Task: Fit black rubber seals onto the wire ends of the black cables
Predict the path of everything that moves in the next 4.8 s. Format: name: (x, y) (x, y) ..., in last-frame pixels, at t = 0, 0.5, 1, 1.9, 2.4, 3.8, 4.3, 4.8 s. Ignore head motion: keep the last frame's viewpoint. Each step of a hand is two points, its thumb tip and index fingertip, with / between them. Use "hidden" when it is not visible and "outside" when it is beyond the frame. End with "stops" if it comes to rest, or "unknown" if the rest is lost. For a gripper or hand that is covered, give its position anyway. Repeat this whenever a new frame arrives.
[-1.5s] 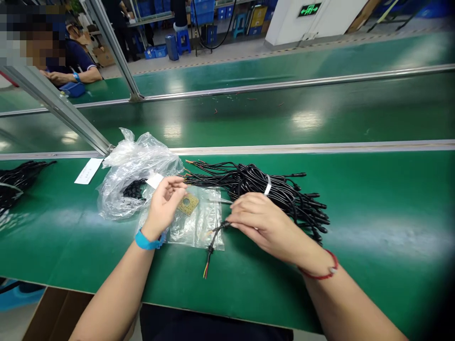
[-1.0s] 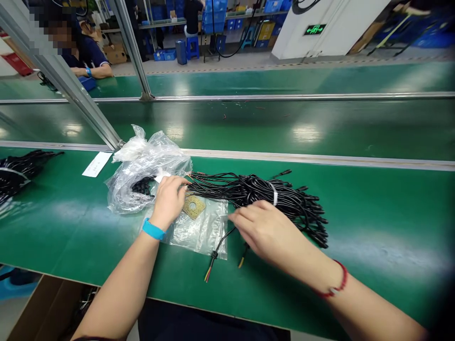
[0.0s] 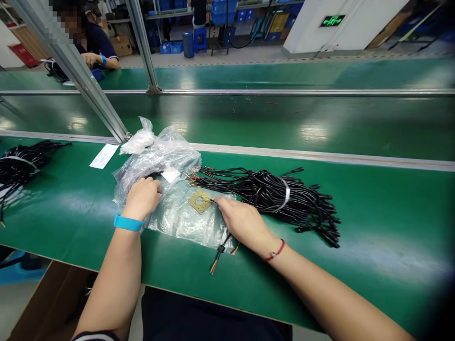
black cable with coloured wire ends: (215, 201) (211, 200) (222, 201) (237, 205) (235, 207) (233, 213) (236, 207) (238, 207)
black rubber seal: hidden (182, 177) (193, 184) (211, 196) (215, 200) stops
left hand: (158, 194)/(159, 196) (178, 182)/(186, 179) (194, 184)/(197, 181) (212, 196)/(216, 195) (214, 200)/(214, 197) (215, 201)/(214, 198) (217, 201)/(215, 199) (218, 205)/(214, 200)
right hand: (224, 208)/(216, 204) (222, 206)/(213, 203) (229, 204)/(224, 203) (244, 208)/(239, 209) (242, 210)/(238, 211) (242, 214)/(236, 218) (245, 209)/(241, 212) (247, 210)/(243, 212)

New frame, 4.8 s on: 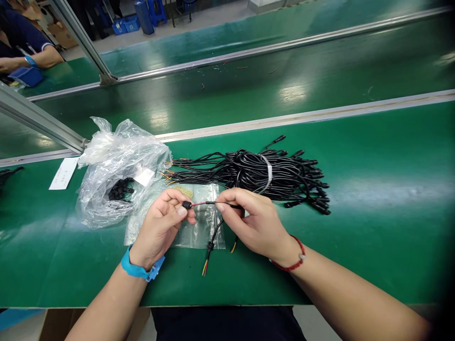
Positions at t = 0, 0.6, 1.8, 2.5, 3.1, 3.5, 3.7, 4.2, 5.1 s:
black cable with coloured wire ends: (213, 203) (207, 211) (209, 213) (208, 212) (207, 209) (208, 211) (210, 213) (210, 212) (213, 216)
black rubber seal: (187, 205) (197, 212) (199, 215) (203, 213) (201, 209) (200, 212) (203, 215) (208, 212) (209, 218)
left hand: (189, 207)/(184, 202) (199, 212)/(197, 214) (204, 221)/(194, 215) (205, 219)/(200, 214) (201, 214)/(200, 202) (200, 217)/(196, 211) (203, 220)/(199, 217) (208, 219)/(206, 217) (203, 228)/(199, 198)
right hand: (222, 204)/(219, 208) (214, 212)/(211, 215) (214, 213)/(213, 217) (214, 212)/(212, 218) (211, 211)/(208, 213) (215, 211)/(213, 217) (218, 213)/(218, 221) (214, 211)/(214, 219) (220, 217)/(217, 223)

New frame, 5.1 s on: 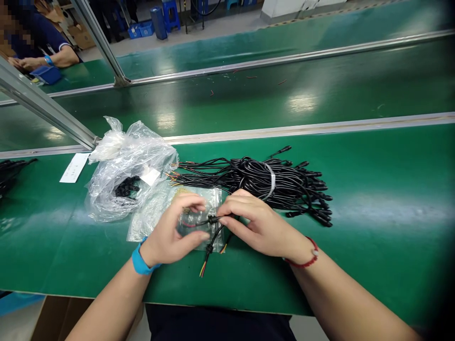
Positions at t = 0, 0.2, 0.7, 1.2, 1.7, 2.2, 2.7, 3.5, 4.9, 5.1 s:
black cable with coloured wire ends: (215, 219) (218, 230) (215, 218) (213, 217) (214, 217) (215, 217) (217, 217) (222, 213) stops
black rubber seal: (212, 220) (216, 233) (213, 220) (211, 221) (212, 220) (212, 220) (213, 221) hidden hidden hidden
left hand: (206, 230)/(204, 200) (184, 208)/(183, 193) (208, 231)/(217, 229) (205, 233)/(218, 234) (206, 234)/(213, 229) (209, 232)/(208, 231) (207, 232)/(207, 233) (207, 232)/(208, 228) (205, 230)/(207, 230) (205, 228)/(209, 229)
right hand: (223, 220)/(219, 226) (224, 226)/(220, 231) (209, 232)/(218, 243) (209, 239)/(220, 246) (209, 234)/(217, 244) (209, 226)/(217, 243) (209, 229)/(216, 245) (211, 228)/(215, 243) (208, 224)/(214, 244) (209, 222)/(213, 243)

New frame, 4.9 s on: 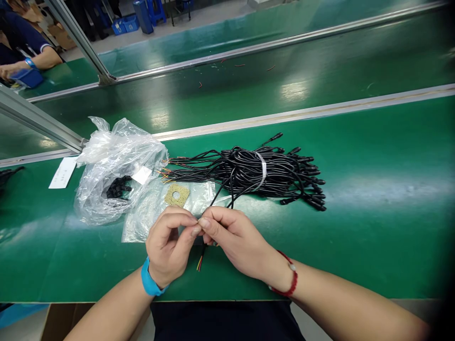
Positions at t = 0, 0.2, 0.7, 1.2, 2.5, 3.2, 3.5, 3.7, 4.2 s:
black cable with coloured wire ends: (210, 205) (210, 205) (208, 207) (209, 206) (209, 206) (205, 210) stops
left hand: (195, 225)/(196, 224) (195, 223)/(198, 223) (194, 222)/(197, 224) (194, 227)/(196, 222) (194, 224)/(198, 222) (194, 226)/(206, 223) (194, 232)/(204, 231) stops
right hand: (197, 218)/(204, 238) (198, 217)/(204, 238) (199, 219)/(205, 237) (197, 219)/(204, 238) (198, 217)/(200, 237) (196, 226)/(202, 243) (192, 234)/(203, 249) stops

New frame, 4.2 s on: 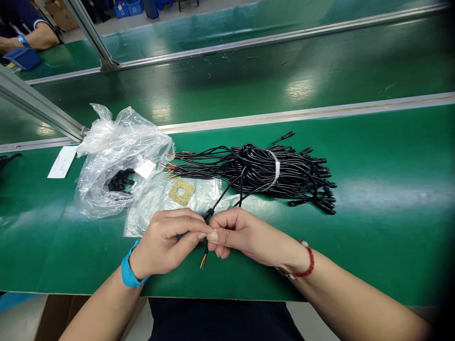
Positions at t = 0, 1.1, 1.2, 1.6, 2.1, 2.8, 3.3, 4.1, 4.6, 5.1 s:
left hand: (203, 233)/(216, 234) (205, 228)/(220, 226) (203, 231)/(220, 226) (203, 234)/(216, 238) (203, 239)/(220, 245) (205, 246)/(217, 254) (203, 246)/(221, 251) (202, 240)/(219, 237) (204, 231)/(209, 240) (211, 238)/(211, 236)
right hand: (203, 237)/(210, 249) (208, 231)/(213, 243) (208, 231)/(213, 241) (200, 250)/(209, 254) (202, 250)/(210, 255) (203, 259)/(210, 267) (208, 255)/(213, 260) (204, 243)/(215, 250) (202, 245)/(216, 249) (202, 236)/(219, 247)

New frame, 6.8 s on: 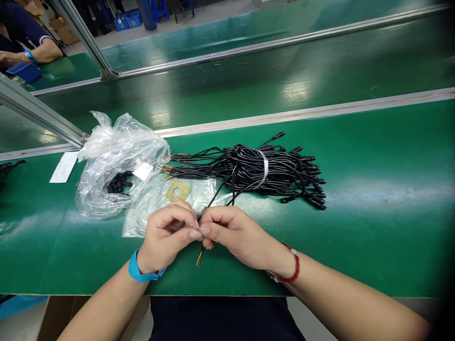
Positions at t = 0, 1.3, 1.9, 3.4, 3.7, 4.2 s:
black cable with coloured wire ends: (208, 207) (203, 215) (173, 238) (173, 238) (173, 238) hidden
black cable with coloured wire ends: hidden hidden hidden (190, 190) (190, 190) (211, 194)
black rubber seal: (205, 211) (201, 217) (195, 216) hidden hidden hidden
black rubber seal: hidden hidden hidden hidden (163, 185) (185, 198)
left hand: (200, 233)/(196, 230) (205, 258)/(210, 269) (228, 303)/(226, 296) (163, 187)/(162, 181) (164, 184)/(165, 180) (185, 198)/(185, 193)
right hand: (196, 228)/(205, 241) (208, 202)/(206, 209) (196, 187)/(193, 189) (192, 189)/(199, 190) (197, 191)/(193, 191) (220, 197)/(216, 201)

